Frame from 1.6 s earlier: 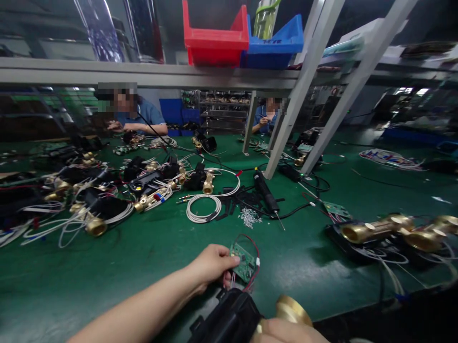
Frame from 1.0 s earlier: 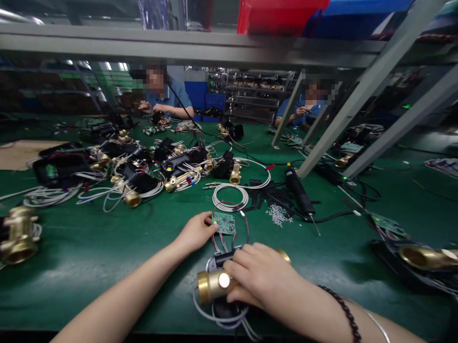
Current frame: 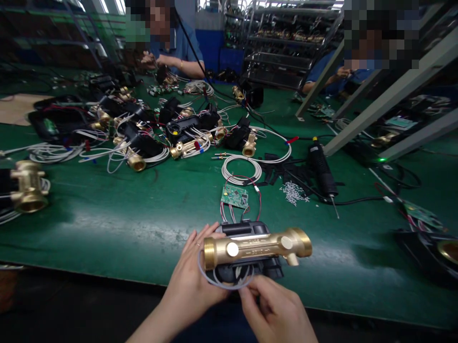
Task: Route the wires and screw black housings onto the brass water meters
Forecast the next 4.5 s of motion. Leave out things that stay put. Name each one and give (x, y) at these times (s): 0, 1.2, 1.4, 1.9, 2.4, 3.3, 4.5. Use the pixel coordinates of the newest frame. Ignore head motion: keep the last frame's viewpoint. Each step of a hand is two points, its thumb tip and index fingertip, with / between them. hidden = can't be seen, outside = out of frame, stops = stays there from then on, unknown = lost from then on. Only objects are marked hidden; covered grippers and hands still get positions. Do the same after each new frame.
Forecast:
left hand: (226, 275)/(225, 240) (227, 273)/(228, 237) (230, 282)/(228, 234) (235, 274)/(229, 235) (235, 274)/(225, 235) (238, 273)/(226, 237) (245, 276)/(233, 238)
right hand: (247, 286)/(241, 300) (253, 287)/(244, 298) (252, 285)/(242, 296) (262, 308)/(248, 299) (264, 297)/(252, 290) (261, 291)/(253, 298) (257, 302)/(244, 291)

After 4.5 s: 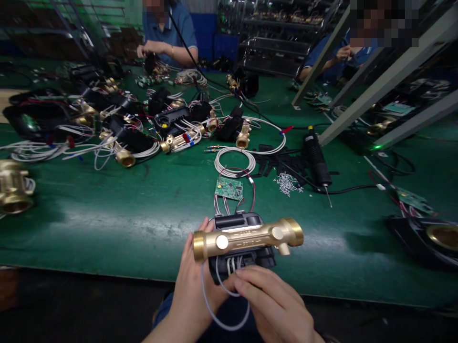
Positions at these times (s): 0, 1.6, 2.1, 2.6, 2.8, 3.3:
small black plastic clamp strip: hidden hidden hidden (283, 184) (309, 218) (234, 264)
left hand: (236, 267)/(224, 231) (215, 236)/(199, 213) unknown
right hand: (247, 293)/(233, 283) (251, 174)/(253, 173) (250, 176)/(252, 173) (278, 185)/(269, 170) (305, 218)/(295, 203) (257, 274)/(243, 267)

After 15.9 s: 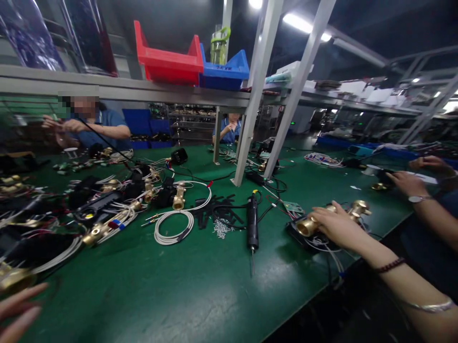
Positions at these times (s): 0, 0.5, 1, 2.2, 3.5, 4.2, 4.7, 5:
brass water meter with black housing and wired circuit board: (322, 224) (312, 324) outside (204, 329) (204, 328) (203, 326) stops
right hand: (320, 224)/(308, 223) (294, 301)/(280, 288) outside outside outside outside outside outside

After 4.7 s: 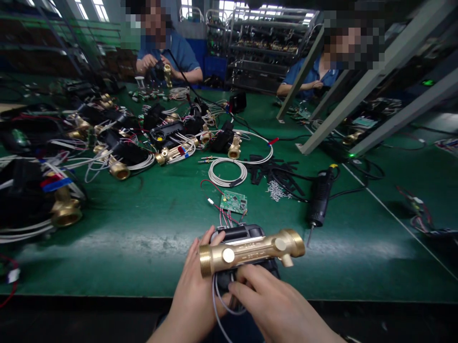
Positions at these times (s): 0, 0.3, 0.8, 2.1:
left hand: (226, 282)/(228, 240) (230, 283)/(230, 243) (236, 287)/(228, 242) (237, 282)/(231, 242)
right hand: (241, 283)/(231, 297) (249, 283)/(238, 297) (256, 299)/(244, 301) (257, 295)/(240, 288)

